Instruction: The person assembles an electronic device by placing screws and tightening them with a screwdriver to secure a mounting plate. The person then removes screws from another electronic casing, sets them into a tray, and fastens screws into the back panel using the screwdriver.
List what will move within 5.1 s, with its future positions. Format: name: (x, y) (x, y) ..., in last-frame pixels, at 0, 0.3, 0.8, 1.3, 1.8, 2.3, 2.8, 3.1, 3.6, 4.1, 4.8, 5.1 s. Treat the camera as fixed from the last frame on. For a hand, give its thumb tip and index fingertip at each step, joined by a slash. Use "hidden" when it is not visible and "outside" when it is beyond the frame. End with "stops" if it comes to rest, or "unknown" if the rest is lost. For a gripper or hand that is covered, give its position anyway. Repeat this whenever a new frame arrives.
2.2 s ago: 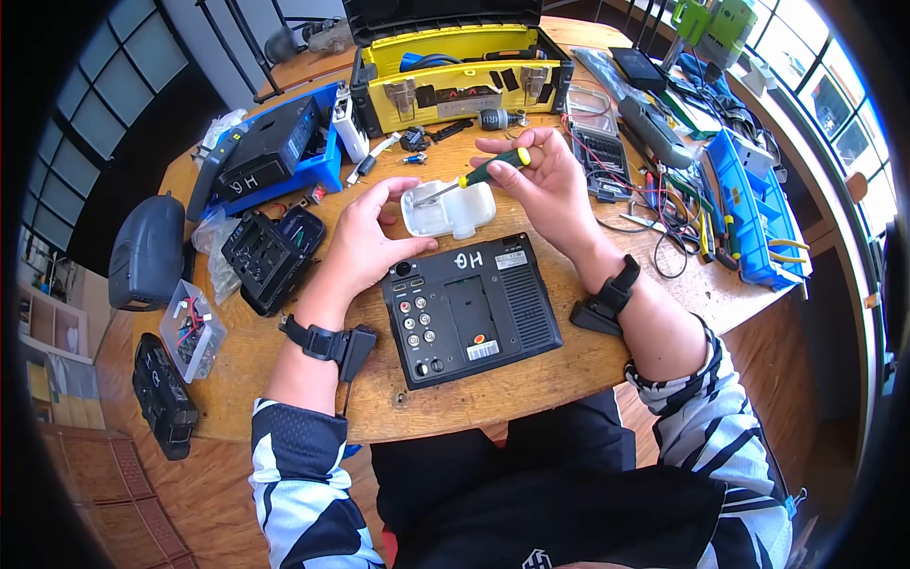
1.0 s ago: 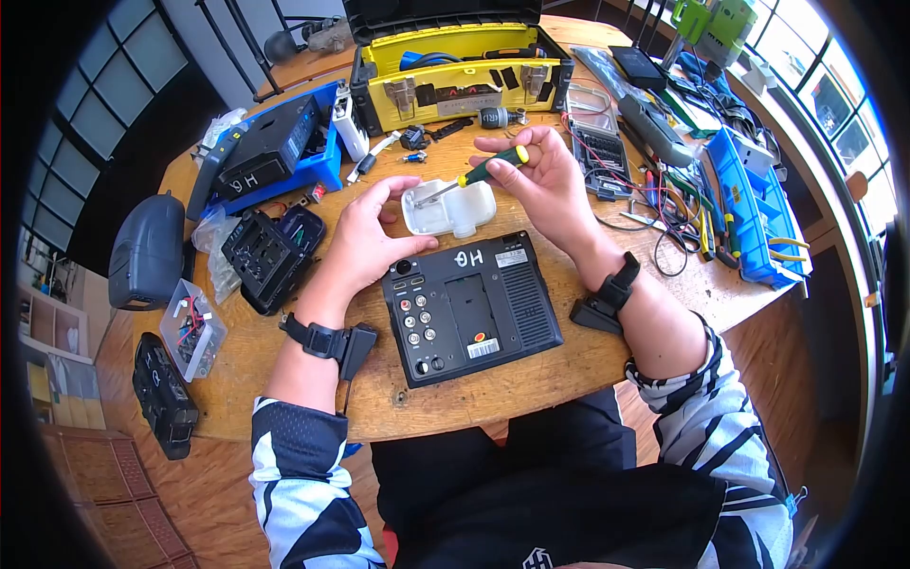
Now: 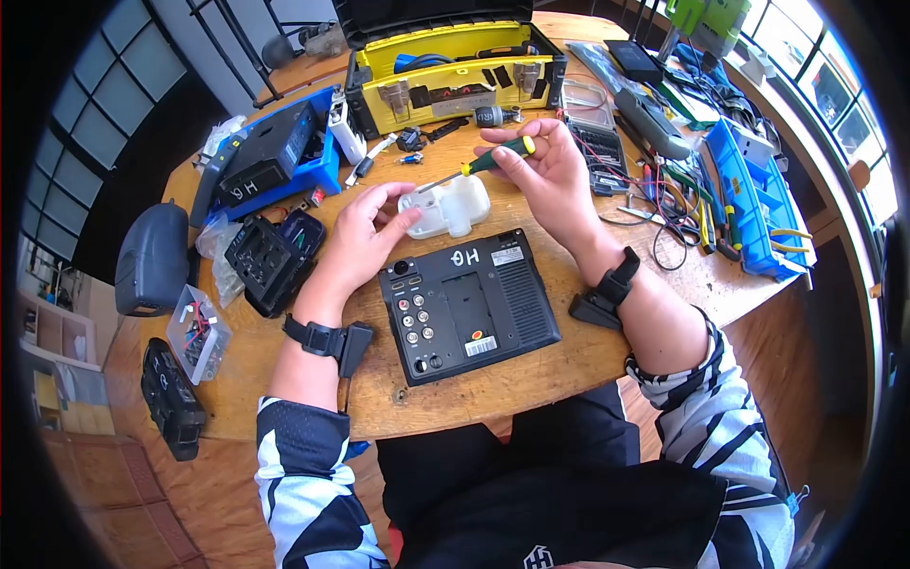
green and yellow screwdriver: (482, 164) (489, 162) (485, 164) (487, 164) (488, 164) (496, 160) (498, 161) (496, 162) (493, 164) (496, 176) (389, 211) (399, 232)
small silver screw: hidden hidden hidden hidden (407, 198) (429, 286) (435, 293) (435, 292) (436, 292) (429, 290) hidden hidden
left hand: (421, 220)/(411, 193) (412, 202)/(414, 195) (409, 211)/(413, 201) (406, 212)/(404, 204) (401, 202)/(393, 198) (419, 288)/(419, 273) (423, 295)/(425, 284) (426, 296)/(427, 285) (426, 296)/(435, 278) (411, 272)/(411, 251) (423, 269)/(426, 261) (429, 282)/(428, 271)

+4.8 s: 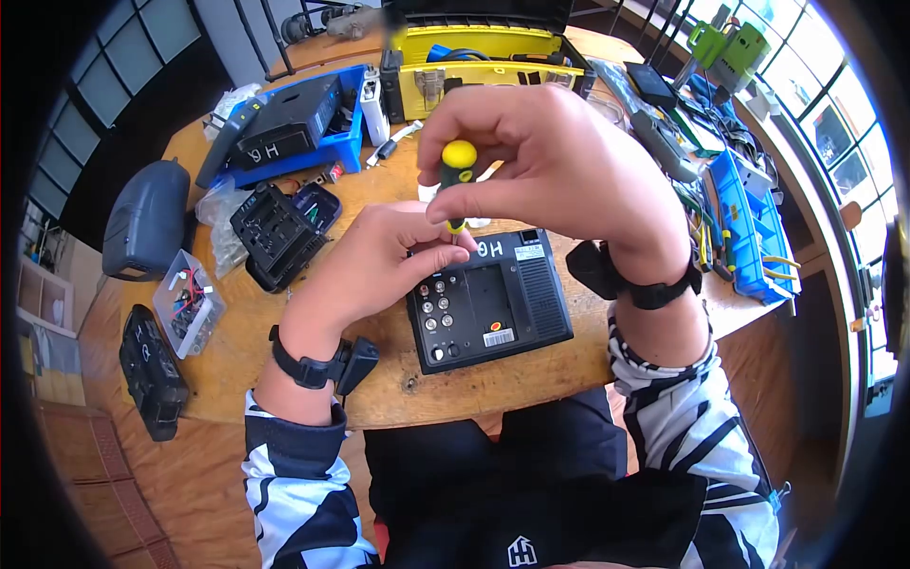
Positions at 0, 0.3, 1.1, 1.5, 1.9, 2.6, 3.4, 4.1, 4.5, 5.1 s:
green and yellow screwdriver: (456, 188) (457, 211) (441, 221) (452, 215) (462, 219) (468, 219) (467, 217) (466, 218) (472, 208) (478, 216)
left hand: (459, 254)/(460, 247) (463, 268)/(459, 257) (456, 271)/(447, 269) (454, 272)/(458, 259) (457, 272)/(461, 268) (460, 276)/(461, 273) (459, 280)/(458, 272) (465, 269)/(477, 242) (467, 261)/(468, 203) (469, 262)/(460, 184)
right hand: (446, 204)/(441, 160) (459, 216)/(429, 177) (448, 225)/(415, 187) (444, 229)/(441, 178) (473, 218)/(443, 196) (449, 227)/(464, 179) (455, 217)/(462, 188) (460, 226)/(453, 204) (437, 228)/(454, 204) (465, 222)/(459, 205)

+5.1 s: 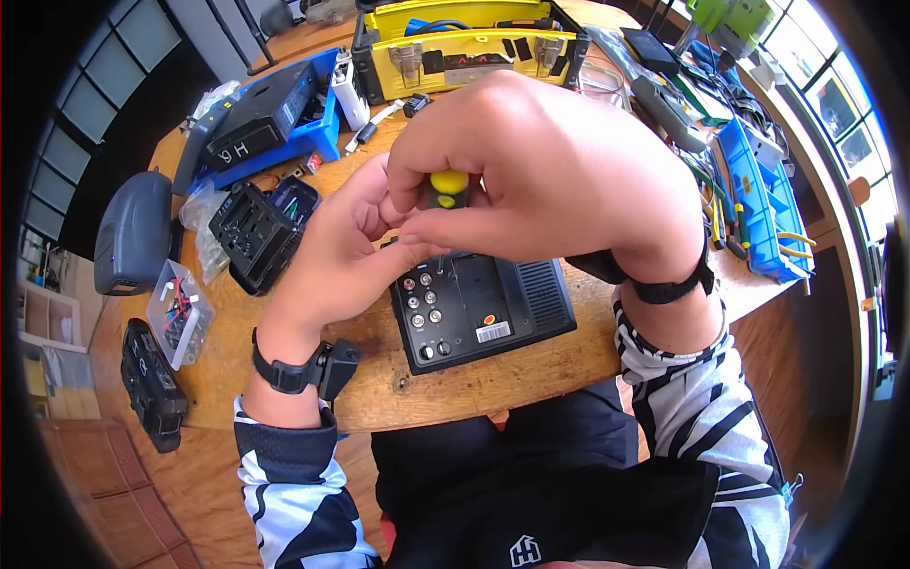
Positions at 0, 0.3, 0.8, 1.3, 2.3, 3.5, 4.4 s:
green and yellow screwdriver: (448, 202) (437, 207) (439, 199) (410, 217) (423, 206) (438, 206) (667, 52)
left hand: (449, 254)/(435, 164) (459, 256)/(438, 161) (448, 253)/(433, 166) (418, 256)/(417, 167) (438, 255)/(416, 158) (440, 243)/(413, 165) (413, 186)/(411, 175)
right hand: (433, 210)/(424, 191) (431, 222)/(430, 194) (420, 220)/(432, 183) (433, 205)/(388, 198) (410, 230)/(425, 174) (428, 204)/(460, 167) outside/(704, 28)

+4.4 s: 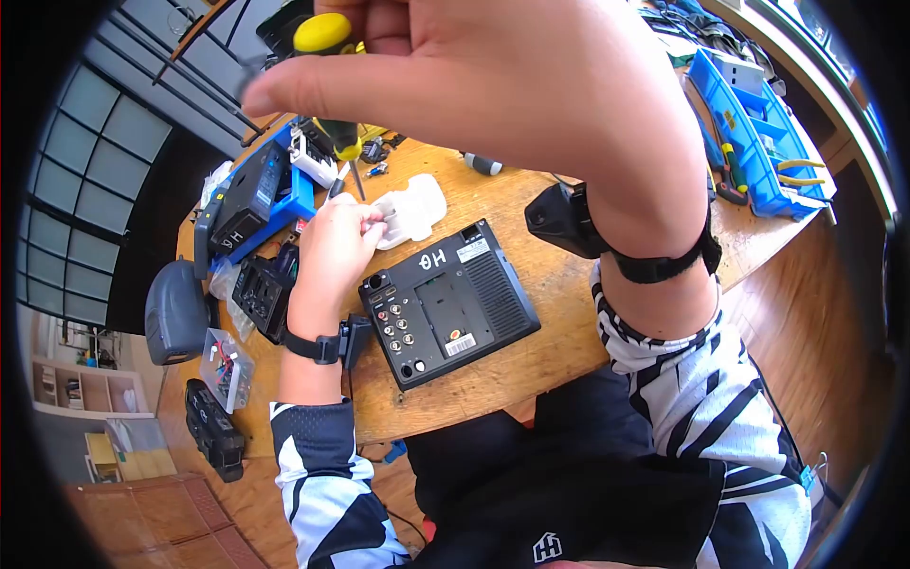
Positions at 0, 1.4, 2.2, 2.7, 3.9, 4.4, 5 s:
green and yellow screwdriver: (340, 121) (371, 85) (371, 85) (404, 150) (411, 231) (409, 234) (419, 252)
small silver screw: hidden (439, 264) (464, 266) (458, 272) hidden hidden hidden
left hand: (377, 228)/(375, 218) (427, 267)/(426, 260) (451, 277)/(457, 269) (433, 282)/(442, 242) (453, 272)/(452, 258) stops
right hand: (294, 82)/(409, 27) (348, 44)/(445, 8) (392, 34)/(473, 6) (400, 67)/(478, 27) (420, 203)/(436, 160) (413, 204)/(426, 167) (373, 214)/(431, 176)

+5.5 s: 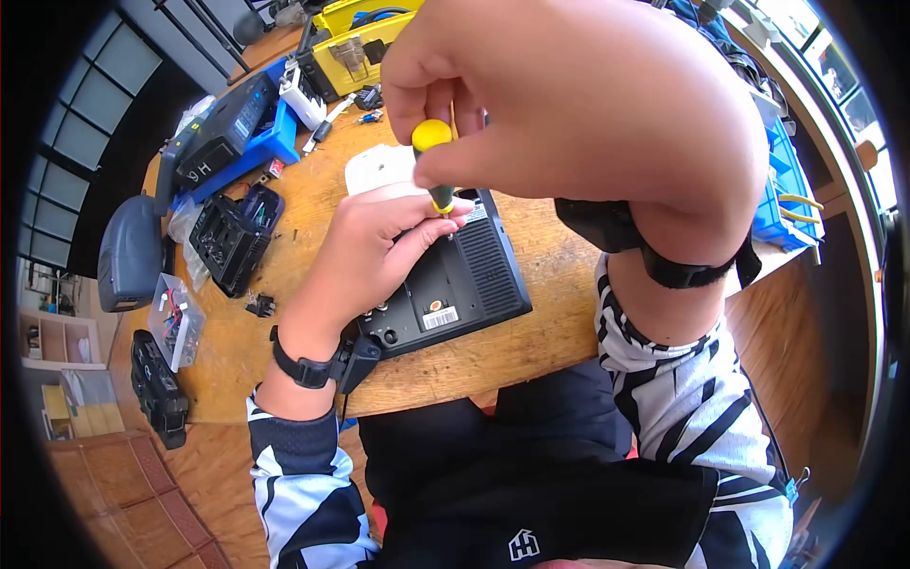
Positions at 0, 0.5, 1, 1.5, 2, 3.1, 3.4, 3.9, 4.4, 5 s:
green and yellow screwdriver: (438, 178) (428, 159) (438, 170) (438, 161) (416, 158) hidden hidden hidden hidden (489, 56)
left hand: (452, 230)/(454, 219) (448, 221)/(441, 202) (455, 216)/(435, 154) (450, 217)/(428, 165) (447, 215)/(428, 147) (455, 226)/(452, 198) (445, 226)/(442, 197) (442, 230)/(440, 201) (433, 229)/(433, 216) (348, 170)/(351, 154)
right hand: (464, 145)/(458, 88) (438, 140)/(470, 92) (428, 132)/(459, 130) (443, 146)/(442, 106) (427, 154)/(439, 112) (447, 152)/(440, 129) (457, 164)/(441, 135) (452, 167)/(440, 142) (461, 169)/(446, 150) (524, 43)/(517, 15)

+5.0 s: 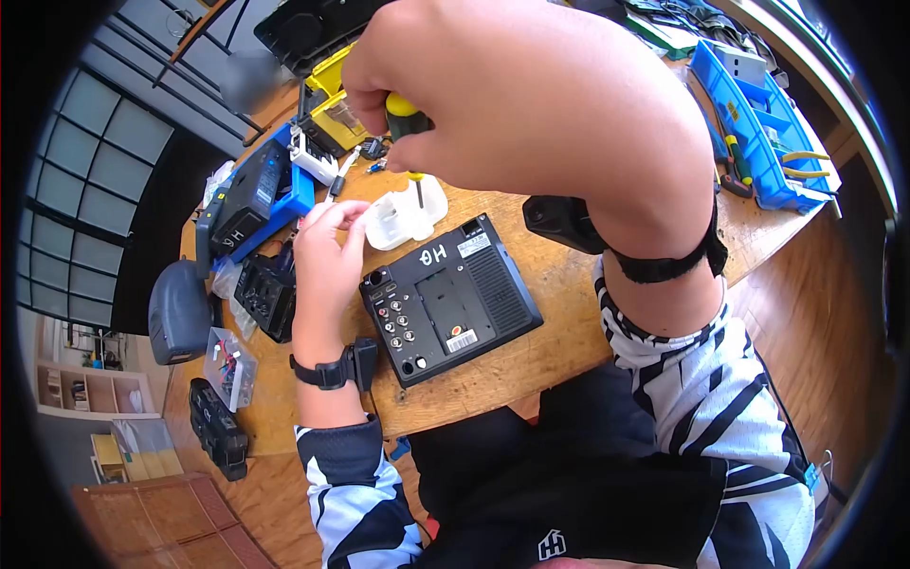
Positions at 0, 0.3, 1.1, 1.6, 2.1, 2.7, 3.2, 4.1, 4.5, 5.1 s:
green and yellow screwdriver: (411, 139) (409, 148) (394, 169) (398, 166) (402, 165) (479, 109) (453, 169) (454, 166) (466, 156) (465, 197)
white hinged plastic screw case: (405, 213) (405, 213) (405, 213) (405, 213) (405, 213) (405, 213) (391, 202) (392, 183) (409, 177) (408, 179)
left hand: (363, 221)/(363, 206) (384, 216)/(381, 208) (388, 216)/(381, 213) (383, 214)/(379, 205) (380, 216)/(378, 206) (374, 221)/(373, 214) (369, 206)/(367, 194) (381, 218)/(372, 190) (395, 242)/(391, 207) (397, 249)/(396, 214)
right hand: (431, 122)/(428, 92) (419, 128)/(437, 104) (401, 143)/(416, 133) (412, 142)/(413, 129) (421, 145)/(418, 133) (445, 76)/(439, 61) (418, 188)/(440, 181) (430, 187)/(431, 161) (438, 166)/(451, 143) (444, 223)/(453, 208)

